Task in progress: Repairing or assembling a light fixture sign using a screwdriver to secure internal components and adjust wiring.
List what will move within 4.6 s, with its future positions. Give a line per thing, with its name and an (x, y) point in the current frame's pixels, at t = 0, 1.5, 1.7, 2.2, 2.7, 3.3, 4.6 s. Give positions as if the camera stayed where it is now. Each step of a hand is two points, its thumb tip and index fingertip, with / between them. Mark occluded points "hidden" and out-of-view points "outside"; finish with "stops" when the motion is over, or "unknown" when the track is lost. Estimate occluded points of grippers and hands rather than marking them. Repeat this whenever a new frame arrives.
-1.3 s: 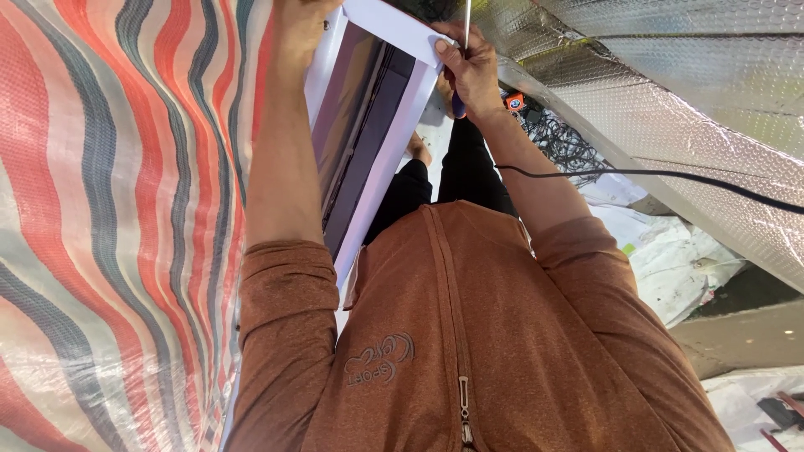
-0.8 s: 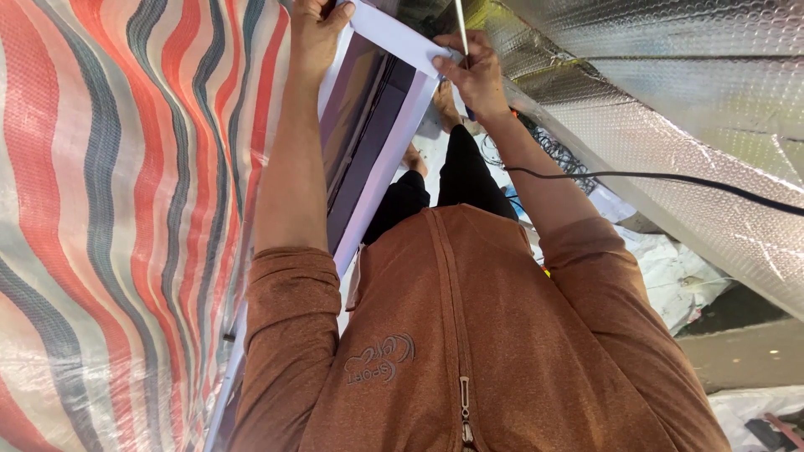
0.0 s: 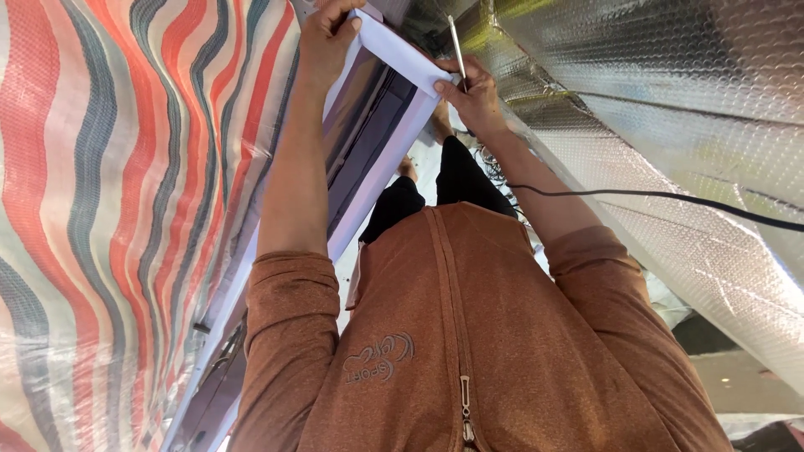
long white-edged light box sign: (339, 195) (278, 257) (279, 259) (279, 256) (275, 258) (282, 267) (267, 294)
orange and blue screwdriver: (462, 75) outside outside outside outside (339, 39) (295, 158)
left hand: (355, 19)/(363, 7) (432, 126)/(440, 88) (431, 124)/(439, 87) (432, 123)/(440, 85) (432, 121)/(434, 86) (315, 133)/(299, 131) (246, 284)/(228, 283)
right hand: (436, 82)/(437, 63) (368, 16)/outside (359, 14)/outside (366, 25)/(347, 5) (366, 31)/(345, 7) (343, 75)/(329, 59) (295, 186)/(286, 165)

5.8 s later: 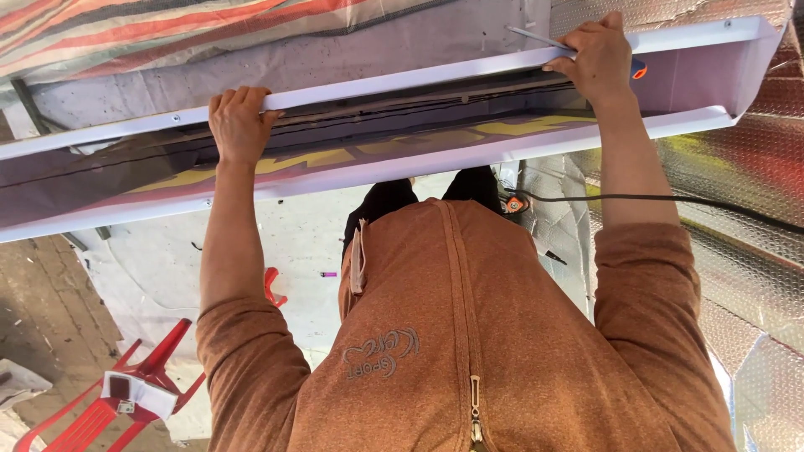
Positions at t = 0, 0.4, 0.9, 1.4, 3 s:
long white-edged light box sign: (352, 133) (356, 130) (362, 133) (310, 140) (452, 102)
orange and blue screwdriver: (580, 51) (578, 70) (652, 131) (659, 174) outside
left hand: (279, 112)/(266, 97) (301, 108)/(283, 93) (359, 96)/(352, 83) (450, 79)/(449, 60) (685, 35)/(706, 20)
right hand: (543, 66)/(561, 43) (560, 66)/(562, 45) (632, 116)/(623, 107) (661, 155)/(666, 142) outside

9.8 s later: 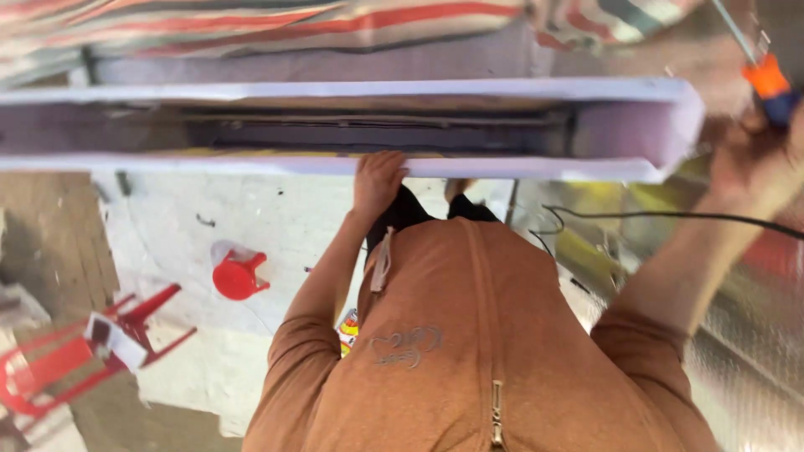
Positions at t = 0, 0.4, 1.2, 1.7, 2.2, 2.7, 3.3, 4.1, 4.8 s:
long white-edged light box sign: (345, 129) (297, 129) (205, 133) (201, 128) (185, 132) (189, 132) (191, 131) stops
orange and blue screwdriver: (760, 69) (587, 110) (98, 108) (72, 83) (54, 92) (50, 86) (49, 83) (46, 67) (65, 64)
left hand: (401, 168)/(401, 156) (304, 171)/(302, 159) (187, 118)/(158, 84) (179, 110)/(173, 82) (182, 115)/(178, 86) (182, 115)/(179, 88) (181, 114)/(177, 87) (180, 114)/(175, 84) (177, 108)/(181, 85)
right hand: (795, 105)/(790, 100) (642, 113)/(649, 98) (113, 104)/(101, 98) (82, 84)/(66, 75) (61, 100)/(45, 86) (58, 90)/(44, 82) (56, 87)/(43, 80) (52, 79)/(29, 65) (69, 60)/(61, 54)

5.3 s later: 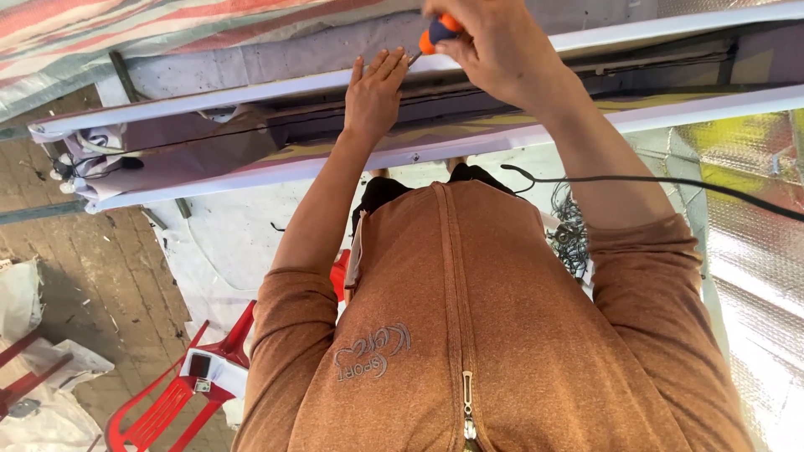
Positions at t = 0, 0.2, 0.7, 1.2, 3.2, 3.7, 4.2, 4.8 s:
right hand: (433, 43)/(447, 21) (426, 49)/(461, 24) (423, 53)/(438, 35) (432, 49)/(431, 17) unknown

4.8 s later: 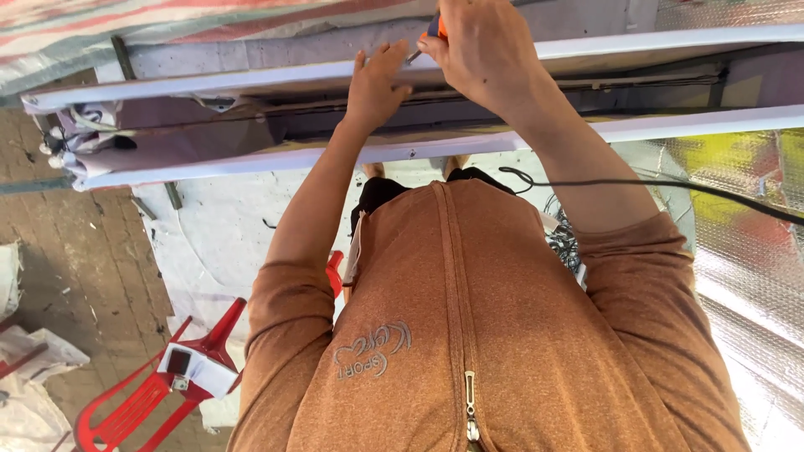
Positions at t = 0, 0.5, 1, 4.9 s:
orange and blue screwdriver: (435, 30) (421, 30) (418, 25) (432, 30)
left hand: (398, 86)/(408, 39) (431, 46)/(421, 43) (419, 42)/(423, 41) (386, 88)/(400, 49)
right hand: (420, 43)/(447, 21) (423, 45)/(429, 24) stops

